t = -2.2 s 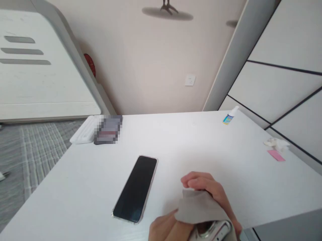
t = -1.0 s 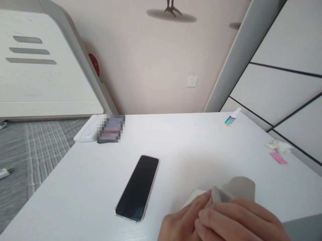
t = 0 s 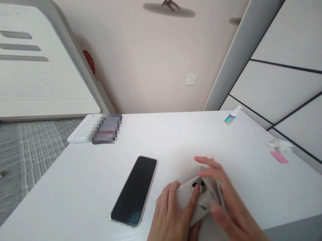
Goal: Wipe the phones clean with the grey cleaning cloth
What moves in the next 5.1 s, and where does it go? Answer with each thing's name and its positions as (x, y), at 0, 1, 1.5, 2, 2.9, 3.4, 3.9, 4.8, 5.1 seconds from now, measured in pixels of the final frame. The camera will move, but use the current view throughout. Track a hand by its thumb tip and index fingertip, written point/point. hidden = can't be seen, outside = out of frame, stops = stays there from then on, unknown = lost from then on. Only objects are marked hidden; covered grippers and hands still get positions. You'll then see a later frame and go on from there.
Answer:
grey cleaning cloth: (212, 191) (195, 212) (210, 228) (186, 214) (185, 209) (185, 204) (184, 202) (188, 199) (187, 192)
white Oppo phone: (189, 201) (189, 213) (185, 205) (185, 205) (189, 198) (185, 202) (185, 199) (184, 197) (181, 204)
left hand: (185, 218)/(195, 191) (198, 234)/(193, 211) unknown
right hand: (219, 199)/(205, 178) (204, 205)/(191, 185) (222, 207)/(230, 227) (208, 240)/(198, 220) outside/(170, 215) outside/(185, 203) outside/(184, 198) outside/(185, 201) outside/(186, 191)

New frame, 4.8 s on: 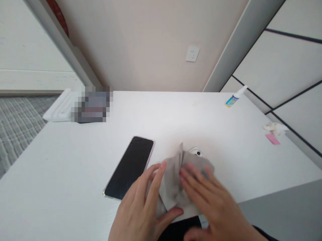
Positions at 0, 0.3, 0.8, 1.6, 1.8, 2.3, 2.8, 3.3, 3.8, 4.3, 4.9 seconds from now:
grey cleaning cloth: (184, 177) (183, 171) (178, 178) (176, 175) (185, 164) (172, 186) (186, 158) (182, 181) (183, 174) (178, 180) (180, 182)
white Oppo phone: (181, 176) (178, 182) (181, 176) (180, 175) (178, 179) (180, 176) (178, 178) (180, 176) stops
right hand: (186, 212)/(181, 179) (185, 217)/(183, 170) (183, 223)/(179, 172) (175, 219)/(172, 177) (174, 209)/(177, 165) (183, 227)/(178, 176) (186, 210)/(187, 164) (185, 223)/(183, 173) (183, 225)/(183, 166) (183, 226)/(181, 167) (186, 228)/(180, 171)

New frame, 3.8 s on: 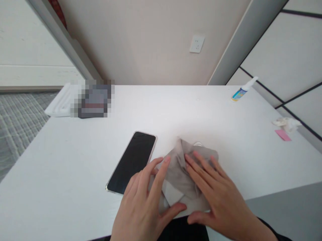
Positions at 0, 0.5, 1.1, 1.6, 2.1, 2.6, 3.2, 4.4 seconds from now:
grey cleaning cloth: (186, 171) (181, 176) (183, 178) (194, 156) (180, 177) (185, 161) (187, 175) (184, 185)
right hand: (185, 221)/(186, 162) (186, 223)/(185, 164) (189, 224)/(183, 167) (190, 196)/(194, 152) (184, 236)/(178, 173) (177, 221)/(177, 162) (187, 207)/(185, 165) (191, 215)/(184, 170)

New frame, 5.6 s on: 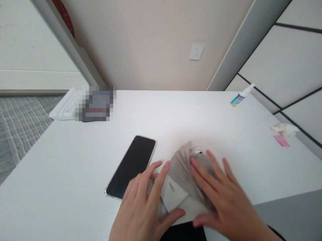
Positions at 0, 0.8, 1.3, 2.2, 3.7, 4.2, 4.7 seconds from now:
grey cleaning cloth: (190, 174) (185, 187) (192, 166) (190, 166) (188, 175) (182, 188) (193, 167)
left hand: (180, 206)/(166, 167) (180, 207)/(167, 167) (181, 207)/(167, 166) (180, 207)/(166, 167) (178, 205)/(167, 167) (174, 207)/(168, 167) (178, 208)/(165, 166)
right hand: (193, 219)/(192, 165) (188, 217)/(185, 168) (189, 228)/(192, 155) (182, 216)/(180, 169) (182, 220)/(179, 171) (197, 217)/(185, 188) (189, 220)/(184, 169)

